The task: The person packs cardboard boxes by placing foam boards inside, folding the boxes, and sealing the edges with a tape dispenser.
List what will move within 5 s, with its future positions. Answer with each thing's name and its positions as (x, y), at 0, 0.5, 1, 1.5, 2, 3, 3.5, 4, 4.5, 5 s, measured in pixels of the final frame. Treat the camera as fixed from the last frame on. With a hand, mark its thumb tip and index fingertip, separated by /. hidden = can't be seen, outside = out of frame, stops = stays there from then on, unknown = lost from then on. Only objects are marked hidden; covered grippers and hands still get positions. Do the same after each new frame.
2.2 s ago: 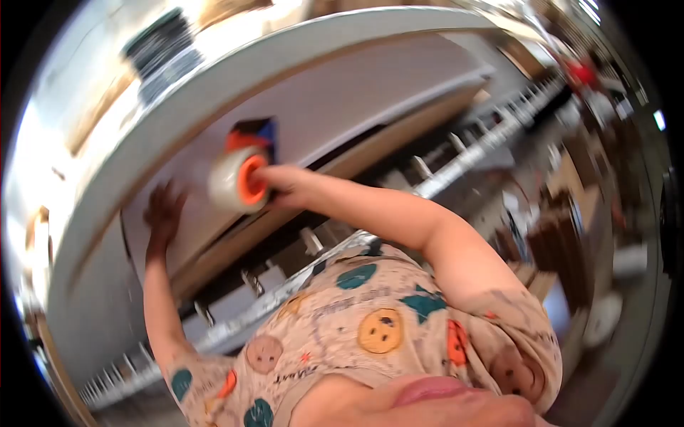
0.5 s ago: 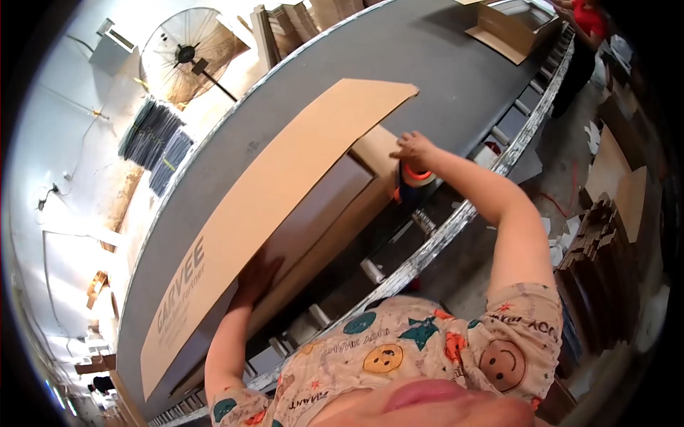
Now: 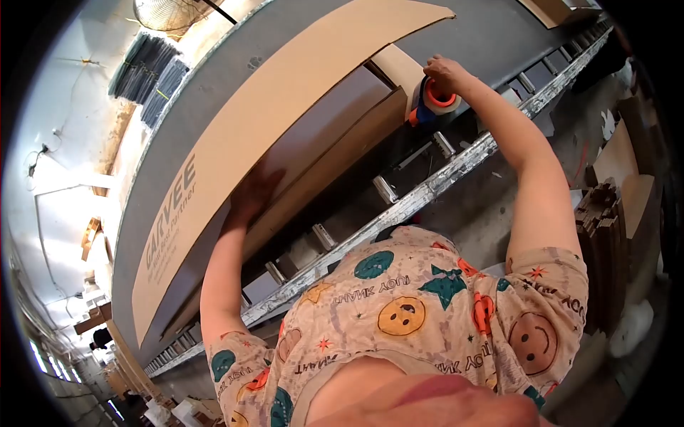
blue and orange tape dispenser: (434, 99) (458, 62) (411, 76) (411, 76) (411, 76) (411, 76) (411, 76) (411, 76) (411, 76) (392, 88)
long GARVEE cardboard box: (262, 160) (267, 161) (237, 182) (215, 198) (222, 205) (211, 250) (209, 233) (209, 234) (218, 224) (219, 217)
left hand: (280, 174)/(264, 146) (273, 183)/(257, 159) (264, 186)/(249, 156) (207, 238)/(199, 230) (256, 235)/(233, 223) (246, 255)/(239, 254) (252, 231)/(230, 220) (248, 241)/(231, 231) (262, 231)/(241, 206) (259, 236)/(238, 213)
right hand: (437, 83)/(427, 74) (459, 68)/(463, 76) (356, 121)/(362, 117) (259, 178)/(252, 160) (258, 176)/(258, 162) (264, 217)/(230, 219) (206, 147)/(200, 132) (197, 163)/(199, 146) (249, 184)/(237, 173) (380, 102)/(393, 111)

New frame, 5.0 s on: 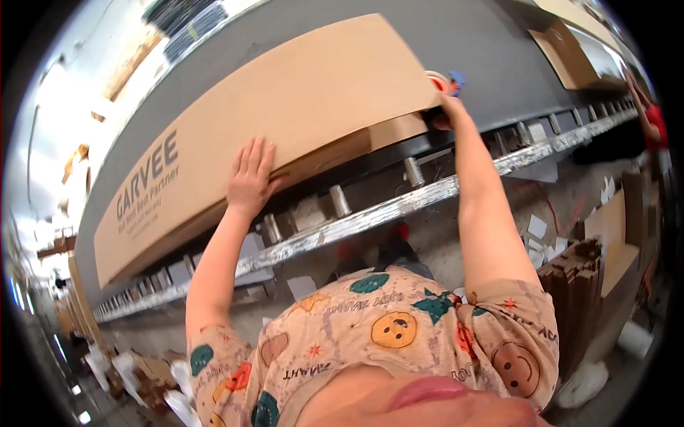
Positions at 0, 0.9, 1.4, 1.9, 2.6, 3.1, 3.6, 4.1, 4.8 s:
blue and orange tape dispenser: (445, 85) (266, 119) (281, 195) (283, 254) (185, 289) (137, 243) (151, 186) (144, 182) (144, 182)
long GARVEE cardboard box: (246, 144) (179, 189) (180, 190) (187, 178) (136, 242) (123, 253) (127, 246) (121, 251) (112, 262)
left hand: (281, 180)/(271, 145) (258, 186)/(246, 169) (256, 181)/(246, 156) (258, 176)/(238, 139) (150, 243)/(138, 237) (138, 267)/(127, 264) (138, 262)/(125, 260) (136, 260)/(125, 255) (122, 276)/(111, 274)
right hand: (433, 93)/(438, 106) (240, 141)/(263, 113) (271, 208)/(289, 190) (277, 260)/(281, 235) (169, 296)/(174, 274) (117, 250)/(124, 241) (132, 194)/(135, 178) (134, 259)/(117, 252) (126, 265)/(112, 259)

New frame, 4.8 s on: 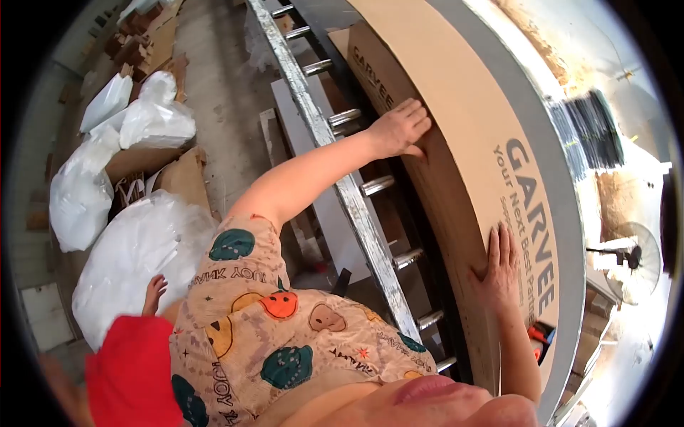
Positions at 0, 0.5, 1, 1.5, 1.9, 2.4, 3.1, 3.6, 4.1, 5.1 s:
long GARVEE cardboard box: (481, 192) (467, 188) (453, 164) (450, 153) (443, 152) (353, 62) (336, 47) (338, 26) (389, 40) (450, 120)
left hand: (415, 158)/(426, 120) (409, 135)/(405, 95) (385, 81)/(379, 58) (388, 51)/(378, 49) (389, 47)/(375, 48) (366, 43)/(370, 34) (325, 27)/(329, 24) (344, 9)/(346, 2) (346, 6)/(348, 0) (382, 73)/(402, 50)

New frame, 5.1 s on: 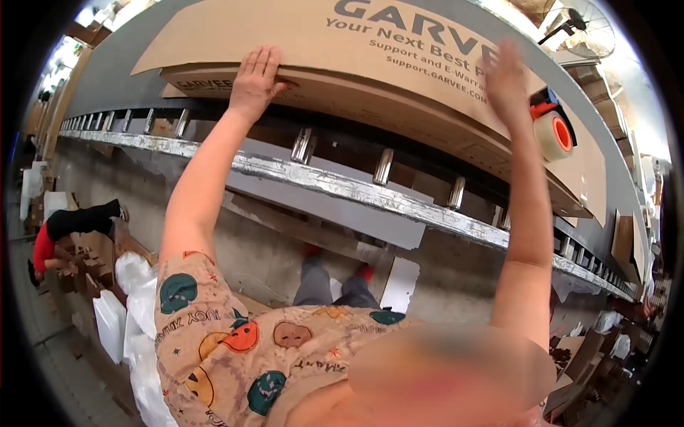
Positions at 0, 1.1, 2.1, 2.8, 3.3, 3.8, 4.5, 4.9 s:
blue and orange tape dispenser: (552, 126) (552, 126) (552, 126) (515, 116) (435, 190) (410, 182) (353, 167) (133, 105)
long GARVEE cardboard box: (374, 64) (345, 56) (381, 69) (363, 73) (343, 75) (334, 70) (305, 45) (236, 52)
left hand: (282, 83)/(278, 49) (391, 108)/(380, 82) (407, 112)/(425, 78) (412, 112)/(442, 91) (422, 115)/(438, 93) (410, 107)/(425, 87) (299, 78)/(304, 50) (214, 69)/(207, 49)
right hand: (454, 76)/(467, 60) (414, 12)/(419, 14) (440, 78)/(445, 57) (524, 120)/(521, 122) (482, 198)/(475, 175) (410, 182)/(442, 161) (380, 148)/(394, 137) (189, 74)/(220, 55)

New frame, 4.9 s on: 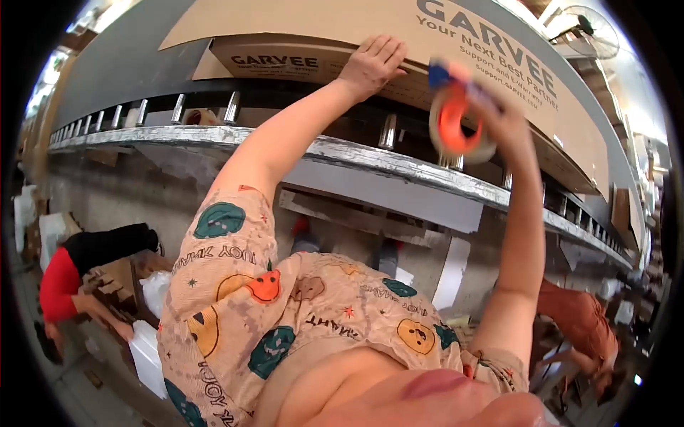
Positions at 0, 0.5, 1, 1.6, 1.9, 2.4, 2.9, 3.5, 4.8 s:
blue and orange tape dispenser: (460, 115) (397, 125) (400, 109) outside (190, 98) (228, 96) (325, 122) (257, 50) (559, 164)
long GARVEE cardboard box: (438, 64) (400, 40) (396, 26) (257, 20) (231, 17) (293, 16) (330, 27) (336, 26) (474, 90)
left hand: (400, 70)/(405, 46) (379, 62)/(390, 49) (386, 63)/(403, 35) (211, 48)/(208, 32) (197, 52)/(198, 36) (229, 51)/(230, 17) (251, 79)/(297, 108) (182, 42)/(184, 44) (421, 40)/(370, 46)
right hand: (470, 94)/(475, 80) (390, 121)/(421, 105) (391, 92)/(399, 88) outside (193, 99)/(220, 77) (224, 84)/(252, 78) (340, 124)/(335, 84) (285, 75)/(251, 39) (560, 184)/(564, 158)

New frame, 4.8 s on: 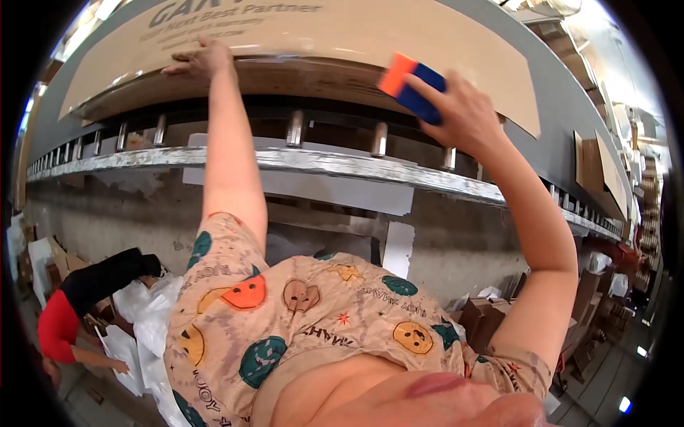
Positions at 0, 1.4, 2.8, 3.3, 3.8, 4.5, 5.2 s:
blue and orange tape dispenser: (415, 91) (257, 24) (148, 139) stops
long GARVEE cardboard box: (289, 48) (240, 49) (286, 119) (289, 176) (310, 190) (269, 138) (209, 132)
left hand: (200, 32)/(171, 57) (230, 69)/(218, 40) (146, 97)/(136, 108) (283, 205)/(252, 179) (266, 195)/(252, 184) (294, 191)/(253, 156) (271, 184)/(234, 153)
right hand: (428, 118)/(409, 77) (393, 8)/(378, 13) (364, 95)/(388, 70) (344, 145)/(301, 110) (361, 208)/(358, 195) (322, 144)/(312, 161) (239, 119)/(223, 98)

